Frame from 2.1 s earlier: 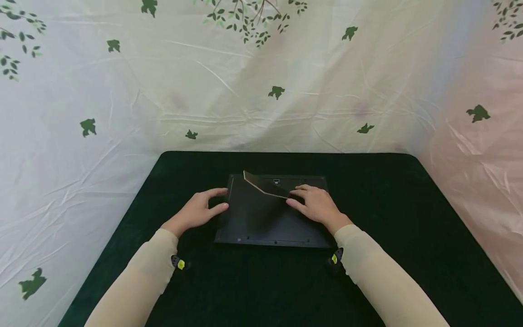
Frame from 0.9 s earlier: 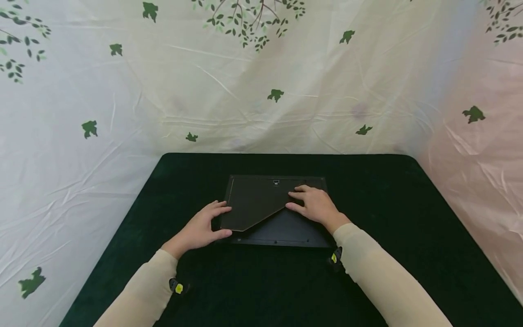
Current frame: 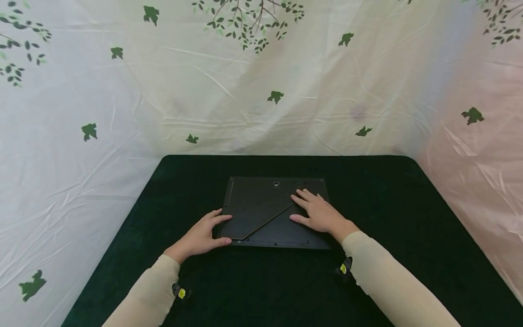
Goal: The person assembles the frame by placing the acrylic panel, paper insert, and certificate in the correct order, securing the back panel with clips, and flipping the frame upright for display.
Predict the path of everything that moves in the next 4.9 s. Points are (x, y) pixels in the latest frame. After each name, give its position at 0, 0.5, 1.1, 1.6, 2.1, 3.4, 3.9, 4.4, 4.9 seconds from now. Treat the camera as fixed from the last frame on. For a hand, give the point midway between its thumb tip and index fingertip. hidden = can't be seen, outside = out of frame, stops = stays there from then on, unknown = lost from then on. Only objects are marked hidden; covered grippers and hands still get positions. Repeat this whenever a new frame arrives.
black picture frame with stand: (276, 213) (276, 213) (277, 213) (277, 213) (278, 203) (283, 175) stops
left hand: (233, 228) (237, 219) (245, 227) (247, 227) (246, 218) (251, 196) (249, 195) (250, 164) (272, 155)
right hand: (292, 206) (320, 213) unknown

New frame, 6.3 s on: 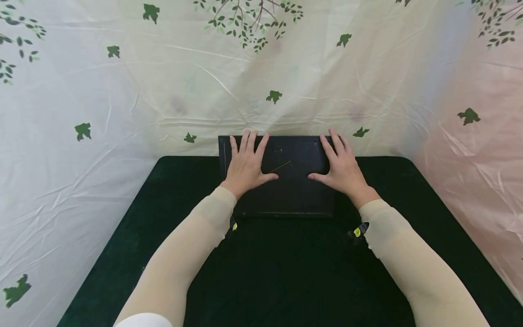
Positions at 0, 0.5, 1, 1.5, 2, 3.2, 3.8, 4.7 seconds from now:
left hand: (274, 156) (274, 157) (277, 172) (276, 188) (273, 189) (272, 199) (266, 188) (259, 192)
right hand: (315, 158) (313, 160) (315, 163) (316, 166) (317, 166) (323, 165) (313, 166) (309, 181)

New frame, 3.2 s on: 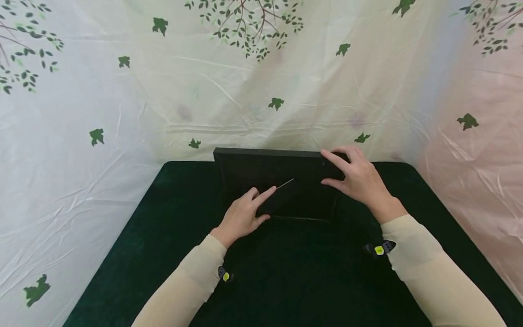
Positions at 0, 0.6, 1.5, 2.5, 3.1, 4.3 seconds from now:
black picture frame with stand: (280, 183) (281, 170) (276, 174) (275, 176) (273, 178) (278, 177)
left hand: (273, 202) (268, 191) (260, 195) (272, 154) (270, 156) (275, 153)
right hand: (323, 169) (313, 169) (309, 184) (310, 193) (288, 202) (264, 208)

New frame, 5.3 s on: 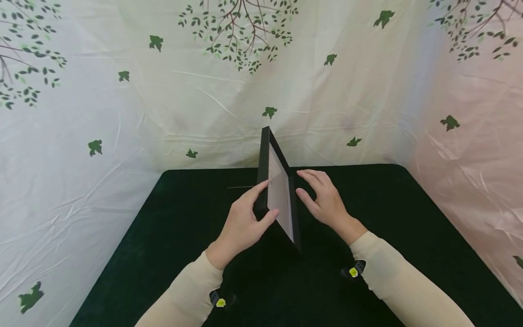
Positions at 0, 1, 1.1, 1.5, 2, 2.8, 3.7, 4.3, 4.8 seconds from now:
black picture frame with stand: (279, 191) (262, 186) (261, 185) (259, 184) (262, 186) (267, 192) (272, 199) stops
left hand: (273, 195) (235, 180) (232, 178) (228, 175) (228, 189) (219, 186) (217, 180) (228, 192) (229, 189)
right hand: (298, 182) (302, 154) (300, 154) (296, 156) (298, 156) (316, 165) (324, 183) (326, 184) (327, 187)

